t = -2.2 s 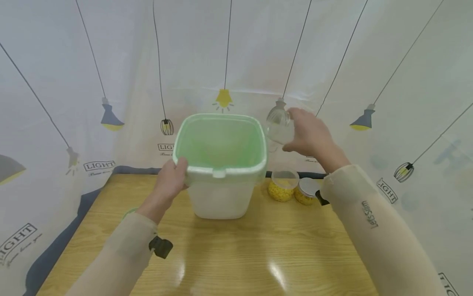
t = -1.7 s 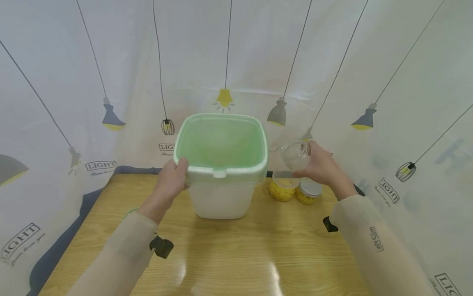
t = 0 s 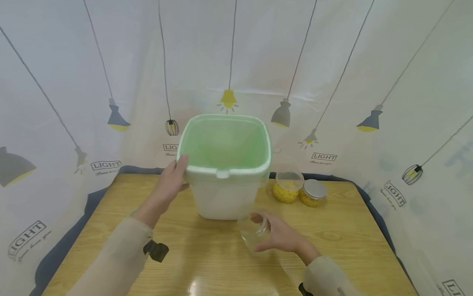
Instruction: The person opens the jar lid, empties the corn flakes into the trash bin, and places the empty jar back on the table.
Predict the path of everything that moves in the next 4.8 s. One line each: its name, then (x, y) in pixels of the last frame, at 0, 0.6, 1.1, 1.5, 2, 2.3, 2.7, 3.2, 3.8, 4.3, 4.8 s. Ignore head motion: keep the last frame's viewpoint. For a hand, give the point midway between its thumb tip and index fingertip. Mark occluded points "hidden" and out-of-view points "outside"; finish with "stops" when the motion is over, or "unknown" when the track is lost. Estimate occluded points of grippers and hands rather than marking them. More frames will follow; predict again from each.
clear glass jar: (255, 233) (240, 234) (229, 235) (220, 234) (205, 230) (189, 230) (178, 225) (171, 219) (170, 215) stops
left hand: (192, 155) (175, 173) (170, 203) (168, 221) (168, 235) (167, 237) (161, 238) (159, 240) (161, 238) (163, 237) (176, 238)
right hand: (252, 226) (237, 229) (226, 227) (219, 224) (204, 219) (188, 218) (175, 215) (172, 212) (171, 209) (179, 214) (192, 222)

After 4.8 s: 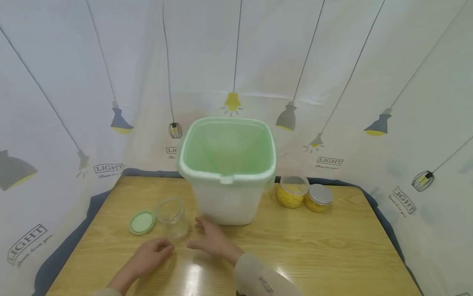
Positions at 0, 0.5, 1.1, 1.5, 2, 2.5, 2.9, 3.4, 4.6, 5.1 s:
clear plastic jar of corn flakes: (292, 192) (292, 192) (292, 192) (292, 192) (292, 192) (292, 192) (292, 190) (291, 190) (289, 204) (287, 211)
translucent plastic lid: (294, 184) (294, 184) (294, 184) (294, 184) (294, 184) (294, 184) (293, 183) (293, 183) (292, 197) (289, 205)
left hand: (178, 243) (196, 241) (221, 237) (235, 236) (241, 237) (246, 240) stops
right hand: (194, 226) (219, 235) (266, 230) (290, 214) unknown

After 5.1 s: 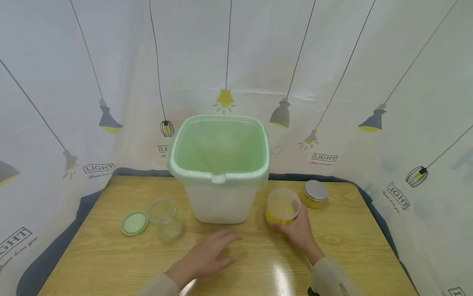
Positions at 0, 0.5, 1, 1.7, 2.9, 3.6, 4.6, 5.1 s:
clear plastic jar of corn flakes: (282, 210) (275, 222) (268, 229) (255, 241) (247, 250) stops
translucent plastic lid: (284, 203) (275, 216) (268, 223) (255, 236) (246, 246) stops
left hand: (239, 242) (242, 248) (248, 245) (258, 247) (261, 255) (262, 250) (259, 253) (261, 247)
right hand: (282, 207) (276, 219) (268, 225) (255, 235) (244, 243) (242, 239) stops

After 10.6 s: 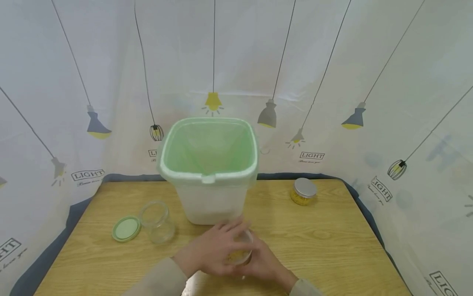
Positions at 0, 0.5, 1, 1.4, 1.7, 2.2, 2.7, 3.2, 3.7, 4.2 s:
clear plastic jar of corn flakes: (236, 250) (237, 250) (236, 250) (236, 251) (236, 251) (236, 251) (236, 251) (237, 250) (243, 246) (247, 243)
translucent plastic lid: (236, 245) (235, 245) (235, 245) (235, 246) (235, 245) (235, 244) (236, 236) (228, 233) (211, 238) (199, 244)
left hand: (251, 253) (252, 248) (251, 251) (248, 255) (250, 250) (250, 243) (249, 235) (242, 227) (225, 233) (213, 237)
right hand: (234, 240) (234, 241) (234, 241) (233, 240) (234, 242) (234, 245) (235, 245) (237, 242) (243, 239) (247, 236)

